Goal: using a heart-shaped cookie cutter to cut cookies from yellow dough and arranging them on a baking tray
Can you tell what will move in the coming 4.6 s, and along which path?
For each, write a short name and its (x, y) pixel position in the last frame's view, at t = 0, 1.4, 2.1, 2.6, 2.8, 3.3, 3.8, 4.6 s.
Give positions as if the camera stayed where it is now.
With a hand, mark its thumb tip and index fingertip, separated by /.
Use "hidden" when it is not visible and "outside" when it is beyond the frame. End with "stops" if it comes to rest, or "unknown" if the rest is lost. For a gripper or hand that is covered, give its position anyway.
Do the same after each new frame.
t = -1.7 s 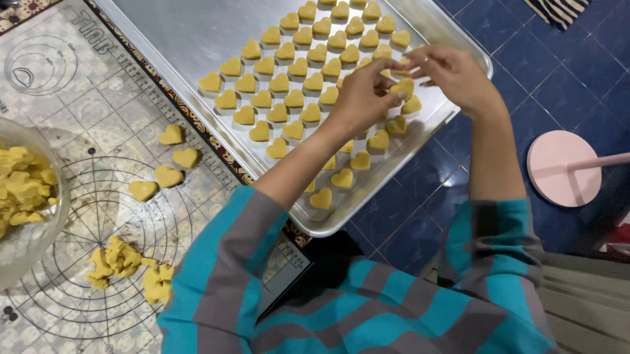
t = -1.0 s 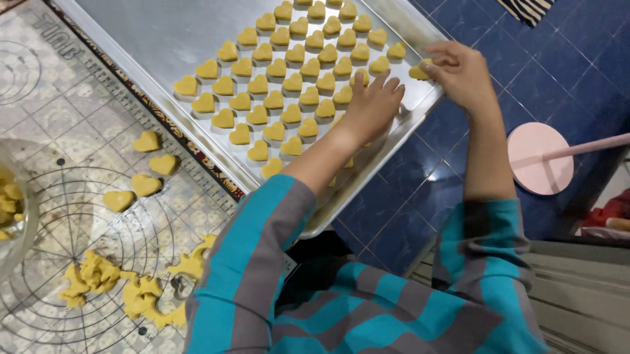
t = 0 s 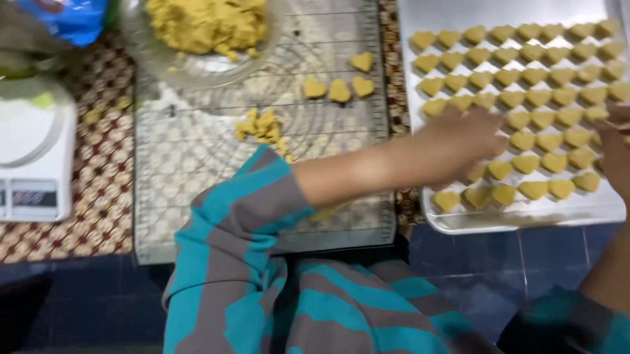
heart-shaped dough cookie: (339, 91) (343, 101) outside (629, 164) hidden hidden hidden outside
heart-shaped dough cookie: (314, 88) (325, 92) (443, 124) (519, 144) (515, 94) (353, 46) (406, 53) outside
heart-shaped dough cookie: (362, 62) (362, 62) (362, 62) (362, 62) (362, 62) (369, 65) (462, 116) (599, 191)
left hand: (470, 152)/(498, 151) (315, 93)/(323, 80) (442, 143)/(442, 129) (516, 160)/(512, 141) (510, 112)/(514, 98) (359, 53)/(359, 44) (411, 64)/(409, 53) outside

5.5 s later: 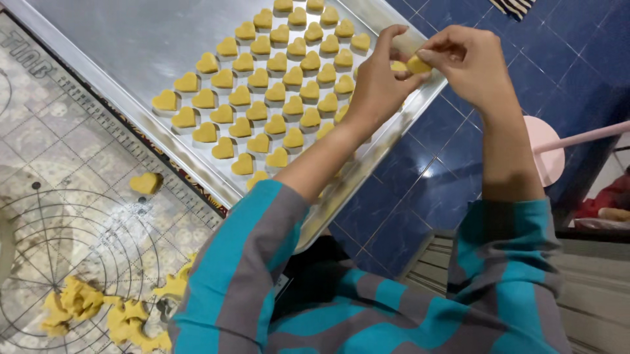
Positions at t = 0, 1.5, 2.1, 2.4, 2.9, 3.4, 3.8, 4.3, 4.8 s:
metal baking tray: (231, 79) (231, 79) (266, 133) (203, 182) (203, 182) (203, 182) (203, 182) (203, 182) (169, 111)
heart-shaped dough cookie: (418, 64) (401, 92) stops
heart-shaped dough cookie: (145, 183) (145, 183) (145, 183) (145, 183) (146, 182) (109, 134) (131, 87) (142, 91) (142, 91)
left hand: (427, 77)/(407, 33) (100, 168)/(99, 163) (138, 178)/(124, 169) (127, 194)/(132, 194) (123, 201)/(136, 186) (91, 188)/(82, 157) (108, 188)/(108, 153) (125, 170)/(125, 144) (148, 114)/(161, 129)
right hand: (419, 55)/(422, 53) (363, 177)/(391, 158) (344, 183)/(383, 163) (227, 210)/(201, 198) (156, 186)/(165, 175) (116, 134)/(116, 124) (122, 79)/(128, 78) (129, 80)/(137, 69) (213, 224)/(188, 179)

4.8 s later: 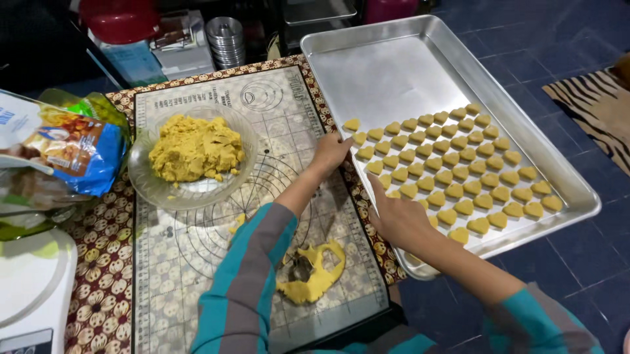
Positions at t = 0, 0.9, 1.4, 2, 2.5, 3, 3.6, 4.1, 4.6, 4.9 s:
metal baking tray: (428, 128) (468, 170) (452, 158) (487, 170) (508, 189) (507, 189) (502, 181) (449, 131) (423, 149) (417, 172)
left hand: (351, 137)/(349, 150) (466, 246)/(461, 251) (297, 151)/(290, 166) (347, 222)/(338, 229) (422, 258)/(397, 272) (405, 140)/(377, 131) (393, 201)/(374, 202) (401, 209)/(395, 213) (322, 196)/(327, 194) (252, 246)/(258, 236)
right hand: (374, 216)/(372, 180) (476, 282)/(454, 282) (388, 195)/(368, 206) (440, 236)/(425, 252) (497, 276)/(500, 278) (562, 306)/(558, 305) (602, 263)/(612, 276) (546, 142)/(553, 132) (432, 144)/(411, 112) (367, 246)/(341, 220)

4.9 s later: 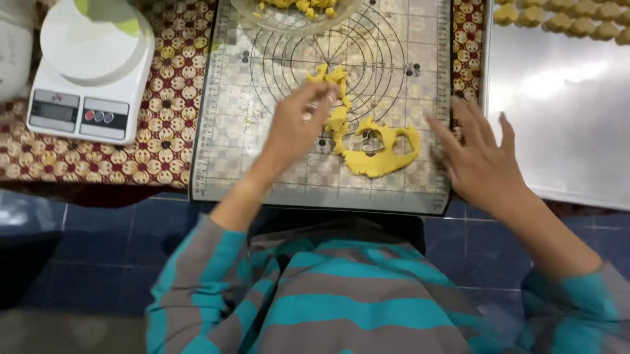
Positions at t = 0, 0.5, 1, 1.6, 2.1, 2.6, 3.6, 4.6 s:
metal heart-shaped cookie cutter: (369, 142) (369, 142) (366, 140) (412, 70) (413, 75) stops
leftover yellow dough piece: (377, 154) (377, 154) (377, 154) (377, 154) (369, 146) (363, 144) (352, 130) (382, 73)
small pile of yellow dough scraps: (330, 83) (330, 83) (330, 83) (330, 83) (361, 98) hidden hidden hidden
left hand: (336, 99)/(344, 93) (336, 126)/(347, 117) (328, 119)/(337, 109) (317, 87)/(329, 77) (364, 97)/(370, 80) (370, 109)/(384, 89) unknown
right hand: (450, 154)/(437, 113) (463, 161)/(457, 121) (375, 151)/(374, 146) (411, 96)/(412, 62) (359, 182)/(387, 92) (340, 171)/(381, 90) (334, 164)/(337, 105) (377, 56)/(382, 41)

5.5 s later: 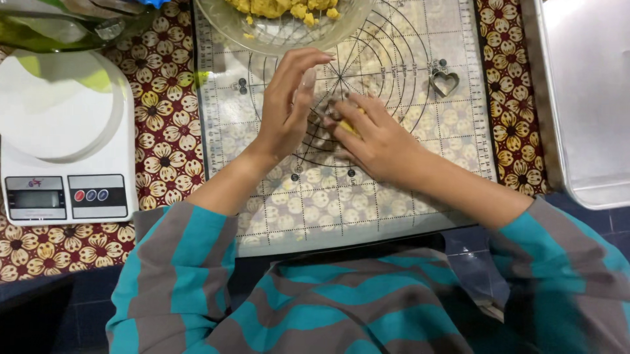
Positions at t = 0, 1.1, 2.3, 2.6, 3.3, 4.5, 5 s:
metal heart-shaped cookie cutter: (444, 84) (444, 84) (444, 84) (439, 88) (424, 94) (457, 97) (442, 58)
leftover yellow dough piece: (348, 126) (405, 99) (417, 120) (417, 120) (417, 120) (417, 120) (411, 122)
left hand: (312, 75)/(331, 60) (324, 91)/(344, 73) (331, 93)/(348, 78) (335, 94)/(349, 80) (338, 100)/(352, 83) stops
right hand: (332, 155)/(329, 123) (404, 114)/(393, 80) (457, 76)/(459, 73) (443, 77)/(448, 71) (435, 102)/(438, 89) (466, 106)/(472, 91) (399, 129)/(386, 79)

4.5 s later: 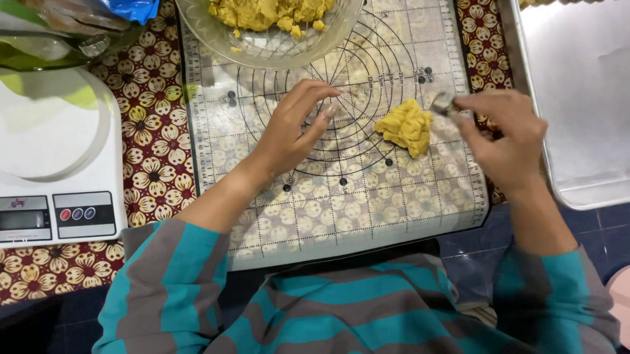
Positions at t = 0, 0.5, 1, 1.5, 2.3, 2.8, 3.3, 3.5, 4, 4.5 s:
metal heart-shaped cookie cutter: (445, 104) (429, 67) stops
leftover yellow dough piece: (406, 127) (401, 131) (420, 107) (405, 126) stops
large mound of yellow dough: (271, 12) (271, 12) (271, 12) (271, 12) outside outside outside outside stops
left hand: (330, 112)/(340, 94) (329, 112)/(342, 95) (332, 114)/(343, 97) (335, 122)/(347, 103) stops
right hand: (453, 113)/(459, 99) (390, 137)/(375, 89) (397, 118)/(389, 96) outside (284, 5)/outside outside outside outside (295, 27)/outside outside

